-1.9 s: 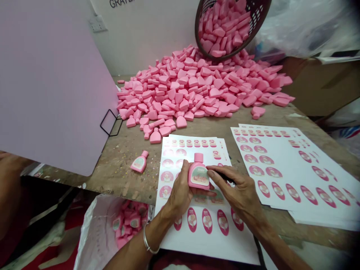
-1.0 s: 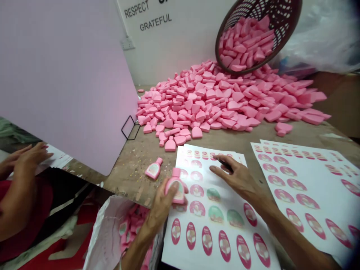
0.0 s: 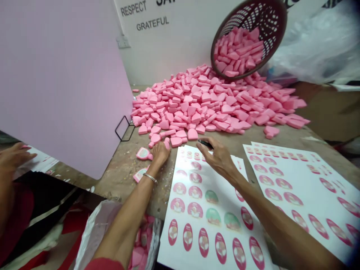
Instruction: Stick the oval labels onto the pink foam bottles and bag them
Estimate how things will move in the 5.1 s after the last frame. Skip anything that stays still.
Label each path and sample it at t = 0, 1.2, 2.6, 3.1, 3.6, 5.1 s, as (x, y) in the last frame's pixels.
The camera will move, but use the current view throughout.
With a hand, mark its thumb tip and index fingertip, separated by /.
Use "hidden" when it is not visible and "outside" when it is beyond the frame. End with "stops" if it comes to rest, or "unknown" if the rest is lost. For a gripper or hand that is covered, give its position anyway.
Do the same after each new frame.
pink foam bottle: (166, 144) (201, 197) (203, 196) (207, 199) (163, 177) (163, 170)
black tweezers: (206, 144) (228, 197) (226, 198) (223, 189) (211, 176) (253, 219)
green oval label: (211, 197) (211, 197) (203, 198) (208, 201) hidden (162, 169)
left hand: (171, 146)/(166, 146) (210, 194)/(205, 192) (191, 183)/(209, 189) (223, 212)/(216, 196) (157, 168)/(156, 168) (240, 225)/(231, 223)
right hand: (199, 145)/(199, 143) (222, 196)/(227, 198) (214, 196)/(210, 191) (211, 193)/(212, 174) (201, 176)/(200, 172) (251, 220)/(249, 218)

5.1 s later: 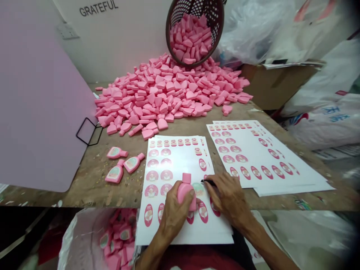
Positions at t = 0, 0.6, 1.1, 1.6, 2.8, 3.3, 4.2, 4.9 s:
pink foam bottle: (186, 193) (190, 195) hidden hidden (181, 185) (178, 184) (132, 171) (133, 173)
pink foam bottle: hidden hidden hidden hidden hidden hidden (146, 129) (172, 195)
black tweezers: (209, 181) (210, 186) (224, 184) (243, 181) (202, 184) (203, 169) (155, 126) (194, 180)
green oval label: (198, 189) (198, 190) (206, 185) (217, 179) (182, 188) (178, 188) hidden (132, 174)

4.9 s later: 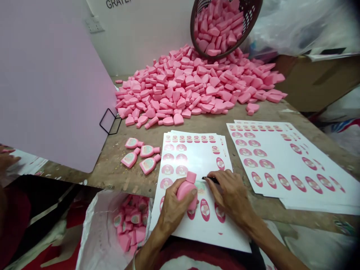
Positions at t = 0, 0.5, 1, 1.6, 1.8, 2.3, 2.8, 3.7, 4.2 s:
pink foam bottle: (187, 191) (188, 190) (188, 190) (183, 186) (183, 185) (186, 182) (186, 180) (145, 170) (143, 170)
black tweezers: (211, 179) (214, 184) (212, 183) (218, 182) (221, 177) (204, 181) (202, 176) (236, 207) (256, 225)
green oval label: (200, 187) (200, 187) (200, 187) (201, 186) (203, 180) (187, 185) (188, 182) (144, 170) (142, 170)
left hand: (196, 189)/(193, 187) (196, 186)/(192, 184) (195, 186)/(192, 186) (185, 179)/(188, 178) (172, 173)/(188, 176) (170, 169)/(190, 172) (191, 183)/(190, 173) (150, 173)/(148, 166) (178, 200)/(176, 184)
right hand: (208, 179)/(208, 180) (208, 182)/(209, 184) (206, 182)/(209, 183) (208, 179)/(213, 182) (208, 176)/(208, 175) (194, 181)/(191, 177) (196, 177)/(193, 168) unknown

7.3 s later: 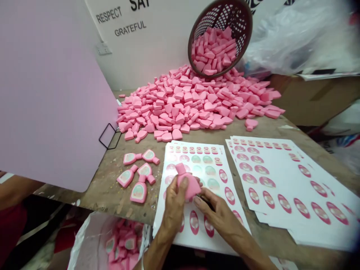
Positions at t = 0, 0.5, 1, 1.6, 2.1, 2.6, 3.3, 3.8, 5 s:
pink foam bottle: (188, 183) (190, 173) (202, 159) (203, 160) (202, 158) (203, 158) (199, 160) (198, 159) (152, 156)
black tweezers: (205, 200) (228, 165) (220, 157) (219, 160) (219, 158) (233, 154) (220, 163) (218, 162) hidden
green oval label: (208, 160) (208, 160) (208, 160) hidden hidden (215, 154) (200, 162) (200, 161) hidden
left hand: (186, 178)/(193, 181) (198, 171)/(197, 172) (207, 153)/(205, 156) (207, 154)/(204, 157) (206, 151)/(204, 156) (198, 147)/(207, 155) (190, 149)/(206, 156) (191, 149)/(207, 155) (153, 159)/(152, 155)
right hand: (199, 197)/(197, 197) (223, 163)/(223, 165) (217, 156)/(217, 159) (211, 158)/(217, 158) (211, 157)/(216, 158) (221, 150)/(220, 151) (208, 159)/(206, 156) (207, 159)/(205, 155) unknown

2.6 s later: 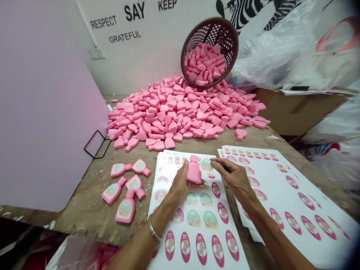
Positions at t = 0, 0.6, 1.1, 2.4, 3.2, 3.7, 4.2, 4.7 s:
pink foam bottle: (194, 171) (190, 173) (189, 173) (141, 167) (146, 169) stops
black tweezers: (224, 166) (211, 177) (209, 176) hidden (216, 179) (217, 181) (230, 180) (214, 185)
green oval label: (206, 165) (191, 175) (191, 175) hidden hidden hidden hidden hidden
green oval label: (202, 185) (202, 185) (202, 185) (202, 185) (202, 185) (202, 185) (209, 178) (191, 185)
left hand: (189, 159)/(198, 167) (180, 162)/(198, 169) (181, 162)/(198, 168) (142, 170)/(142, 166) (198, 176)/(196, 179) (201, 176)/(199, 178) (191, 172)/(198, 177) (179, 170)/(198, 175)
right hand: (212, 162)/(211, 162) (199, 173)/(197, 168) (198, 173)/(196, 168) unknown

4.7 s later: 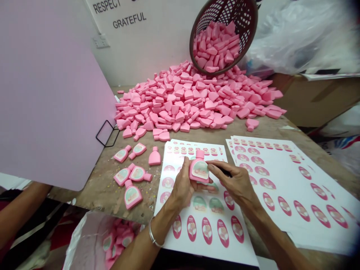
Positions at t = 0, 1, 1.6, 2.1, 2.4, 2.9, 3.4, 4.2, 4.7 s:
pink foam bottle: (199, 168) (193, 173) (145, 160) stops
pink foam bottle: hidden hidden (164, 136) (162, 143) (183, 157) (186, 161) (185, 160) (184, 163) (183, 162)
black tweezers: (223, 171) (210, 157) (168, 131) (174, 143) (206, 157) (207, 158) (213, 157) (205, 163) (204, 163)
green oval label: (200, 170) (192, 174) hidden hidden hidden hidden hidden hidden hidden
green oval label: hidden hidden hidden hidden (195, 160) (195, 160) (198, 158) (185, 166) (183, 165)
left hand: (188, 156)/(206, 162) (199, 177)/(199, 169) (146, 154)/(147, 151) (164, 142)/(164, 140) (189, 152)/(185, 153) (194, 157)/(191, 157) (188, 152)/(188, 156) (171, 151)/(191, 157) (188, 159)/(191, 158)
right hand: (209, 167)/(206, 164) (198, 160)/(201, 147) (163, 135)/(166, 131) (165, 148)/(170, 142) (203, 154)/(204, 155) (204, 157)/(204, 160) (205, 155)/(210, 157) (193, 161)/(190, 159) (192, 160)/(189, 158)

